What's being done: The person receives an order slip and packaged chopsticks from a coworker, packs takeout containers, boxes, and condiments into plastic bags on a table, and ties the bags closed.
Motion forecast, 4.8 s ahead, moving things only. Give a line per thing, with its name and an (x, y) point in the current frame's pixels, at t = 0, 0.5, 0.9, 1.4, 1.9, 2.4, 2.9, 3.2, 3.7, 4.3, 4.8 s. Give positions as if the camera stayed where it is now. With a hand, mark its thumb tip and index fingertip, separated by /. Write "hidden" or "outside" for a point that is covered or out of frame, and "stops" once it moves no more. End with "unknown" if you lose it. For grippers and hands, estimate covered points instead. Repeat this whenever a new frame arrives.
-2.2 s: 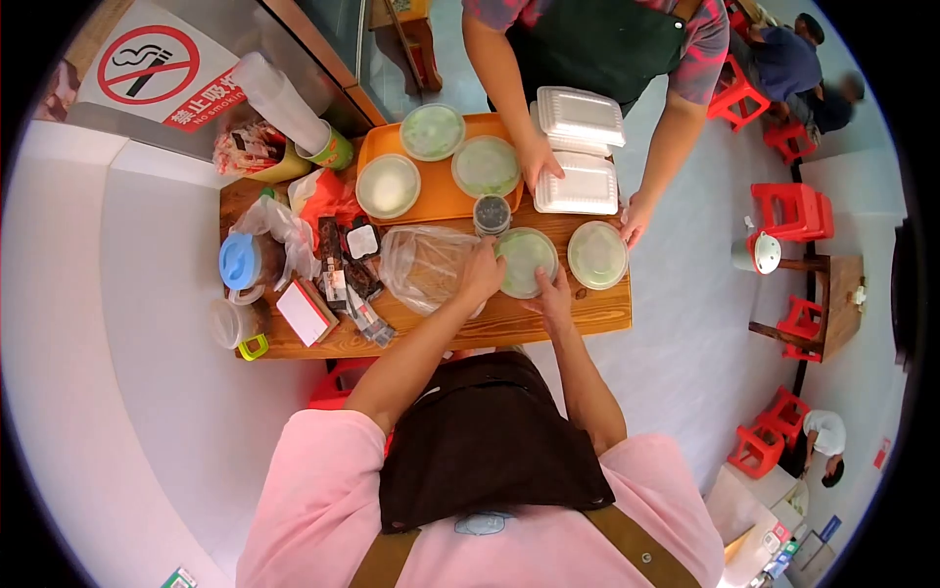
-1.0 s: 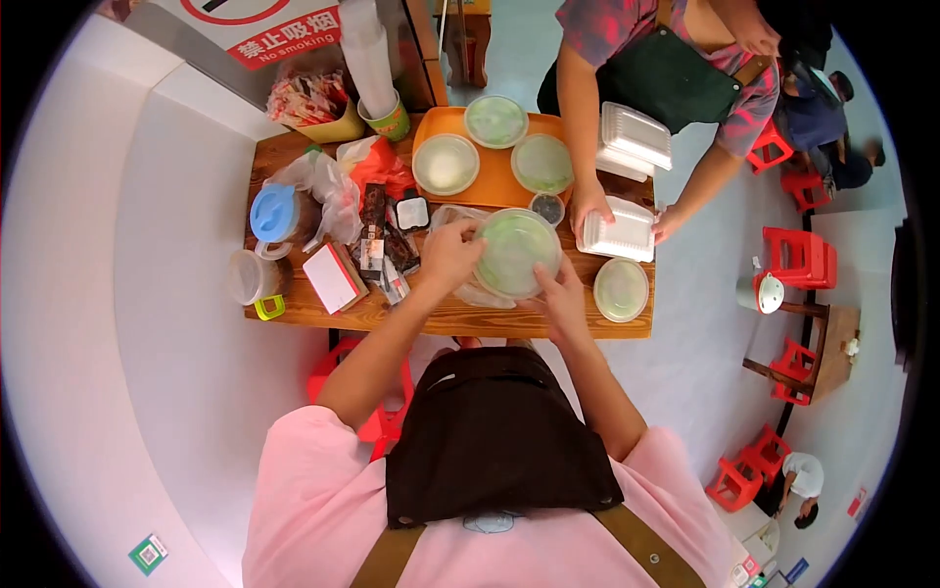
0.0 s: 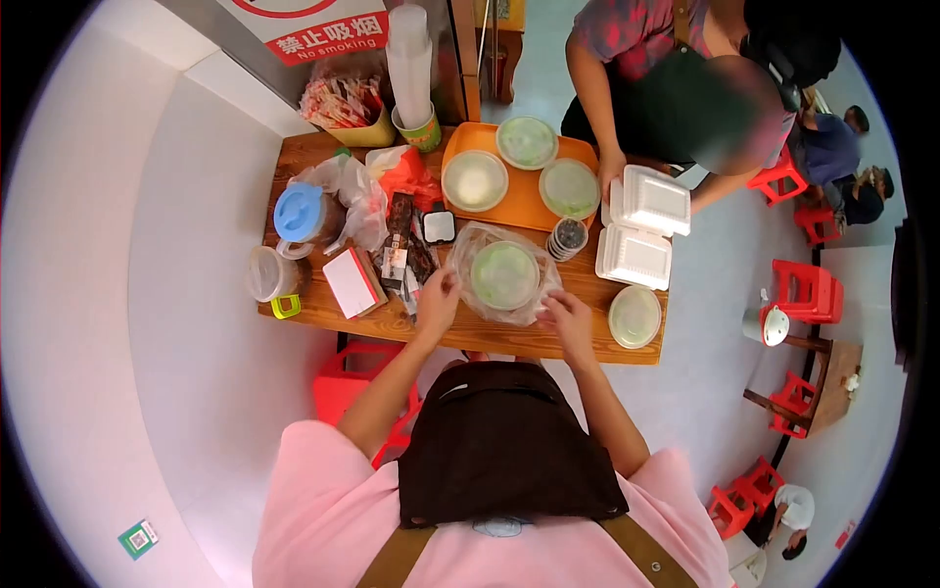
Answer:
white paper slip with red edge: (352, 282) (345, 272) (466, 277) (521, 281) (533, 257) (533, 257) hidden hidden hidden hidden hidden
white foam takeout box: (637, 257) (637, 257) (637, 257) (637, 257) (640, 256) (551, 278) (508, 271) stops
small cup of dark sauce: (570, 235) (570, 235) (570, 235) (570, 235) (570, 235) (570, 235) (570, 235) (570, 235) (570, 235) (566, 234) (513, 265)
left hand: (459, 283)/(451, 271) (371, 287)/(323, 275) (458, 311)/(443, 254) (476, 291)/(525, 250) (627, 260)/(612, 253) (523, 278)/(516, 263) (479, 271)/(475, 259) (479, 272)/(474, 260) (411, 283)/(411, 285) (372, 284)/(329, 280) (352, 288)/(329, 288)
right hand: (550, 298)/(549, 291) (558, 311)/(554, 303) (557, 315)/(553, 308) (625, 311)/(622, 303) (662, 255)/(658, 257) (573, 292)/(583, 283) (530, 281)/(543, 272) (536, 289)/(544, 278) (565, 289)/(566, 282) (560, 242)/(569, 204) (500, 284)/(502, 238)

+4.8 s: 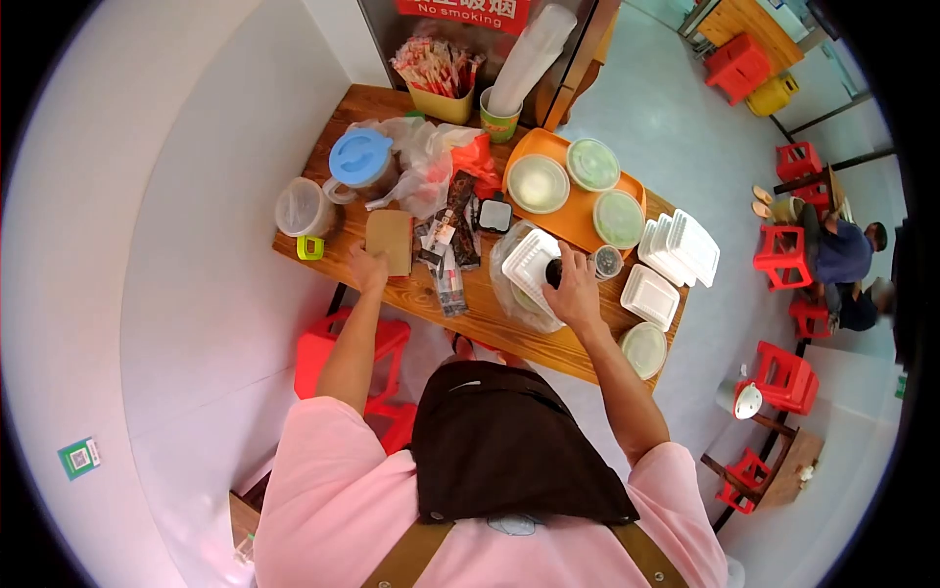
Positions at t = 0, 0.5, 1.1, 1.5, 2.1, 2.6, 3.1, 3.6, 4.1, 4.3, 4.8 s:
clear plastic bag: (527, 282) (527, 282) (527, 282) (527, 282) (527, 282) (540, 286) (551, 287) (551, 289) (569, 290) (573, 290) (571, 302)
dark chopstick packet: (455, 207) (455, 207) (455, 207) (455, 207) (455, 207) (459, 218) (493, 221) (495, 231) (520, 225) (551, 241) (549, 255)
left hand: (387, 250)/(362, 243) (377, 253)/(363, 249) (385, 266)/(367, 258) (375, 261)/(361, 255) (455, 234)/(440, 226) (463, 248)/(466, 243) (505, 243)/(494, 243) (505, 261)/(504, 264) (532, 257)/(533, 260) (544, 278)/(541, 281) (555, 289)/(554, 297)
right hand: (549, 284)/(564, 242) (548, 283)/(567, 243) (399, 269)/(413, 248) (413, 284)/(417, 268) (580, 325)/(588, 320) (587, 319)/(583, 312) (611, 320)/(605, 318) (606, 316)/(602, 318) (626, 322)/(621, 322) (624, 314)/(621, 313) (624, 304)/(620, 304)

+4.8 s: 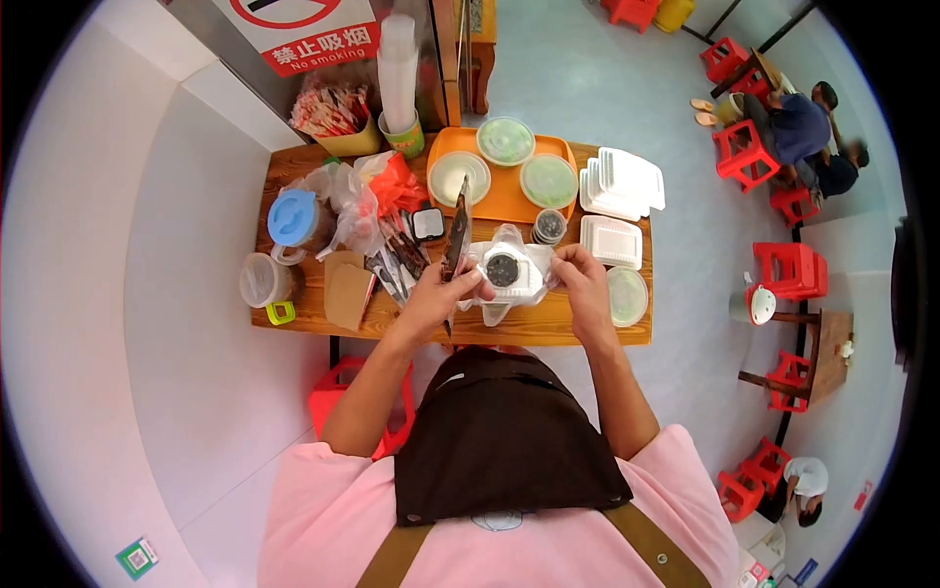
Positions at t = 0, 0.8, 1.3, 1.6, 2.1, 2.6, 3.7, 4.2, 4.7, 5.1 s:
clear plastic bag: (505, 276) (518, 281) (513, 280) (506, 281) (505, 277) (506, 274) (484, 280) (493, 274) stops
dark chopstick packet: (457, 241) (514, 225) (519, 298) (518, 312) (508, 302) hidden hidden hidden hidden hidden
left hand: (477, 269)/(481, 277) (515, 249)/(517, 237) (486, 314)/(495, 301) (487, 317)/(485, 317) (461, 283)/(445, 269) (484, 248)/(494, 254) (501, 294)/(503, 280) (492, 260)/(496, 268) (492, 290)/(487, 285) (465, 303)/(458, 301)
right hand: (556, 258)/(553, 260) (575, 284)/(579, 262) (578, 281)/(578, 264) (569, 285)/(569, 267) (570, 276)/(569, 262) (525, 264)/(524, 243) (479, 263)/(476, 248) (514, 274)/(508, 262) (512, 271)/(508, 282) (539, 240)/(536, 243)

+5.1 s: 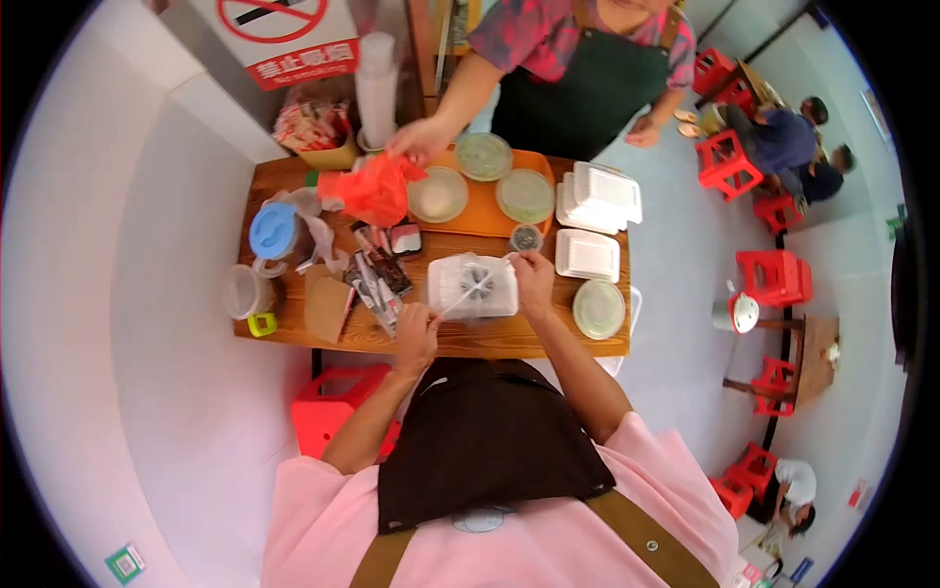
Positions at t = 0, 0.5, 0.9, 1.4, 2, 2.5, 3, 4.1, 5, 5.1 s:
left hand: (440, 317)/(432, 315) (469, 277)/(466, 282) (471, 282)/(474, 286) (442, 292)/(445, 299) (450, 279)/(460, 283) (477, 273)/(476, 250) (474, 268)/(476, 253) (436, 280)/(440, 285) (478, 254)/(480, 262) (475, 255)/(477, 259)
right hand: (513, 255)/(510, 258) (510, 262)/(506, 269) (512, 269)/(503, 273) (511, 241)/(507, 243) (494, 262)/(489, 267) (481, 287)/(475, 271) (478, 282)/(478, 265) (516, 244)/(511, 249) (482, 263)/(480, 251) (482, 263)/(484, 253)

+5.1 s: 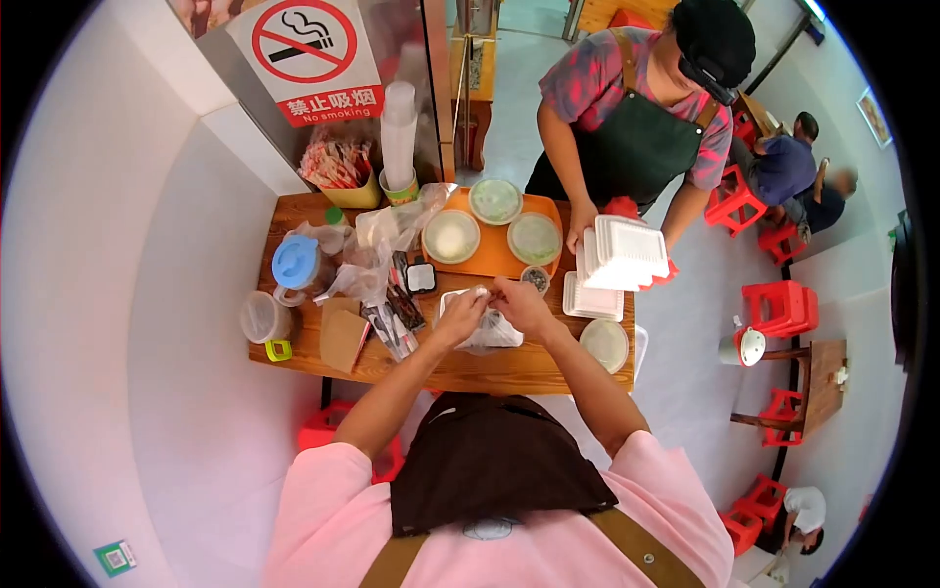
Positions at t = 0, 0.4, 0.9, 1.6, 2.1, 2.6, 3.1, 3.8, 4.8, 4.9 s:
white foam takeout box: (483, 320) (483, 320) (483, 320) (483, 320) (483, 320) (483, 320) (483, 320) (483, 320) (544, 360) (580, 379)
small cup of dark sauce: (487, 317) (487, 317) (487, 317) (487, 317) (487, 317) (487, 317) (487, 317) (487, 317) (560, 364) (589, 383)
clear plastic bag: (483, 320) (488, 317) (488, 317) (488, 315) (489, 312) (487, 312) (487, 313) (479, 322) (538, 366) (581, 384)
left hand: (486, 294)/(488, 298) (481, 296)/(484, 296) (488, 313)/(489, 311) (486, 314)/(483, 301) (483, 314)/(484, 300) (482, 317)/(478, 305) (485, 331)/(485, 327) (471, 309)/(463, 301) (483, 358)/(511, 359) (518, 368)/(541, 371)
right hand: (492, 301)/(495, 292) (507, 301)/(513, 299) (505, 335)/(511, 335) (491, 313)/(490, 303) (492, 301)/(487, 300) (489, 303)/(483, 302) (490, 302)/(488, 297) (488, 301)/(491, 300) (597, 363)/(586, 378) (637, 387)/(626, 401)

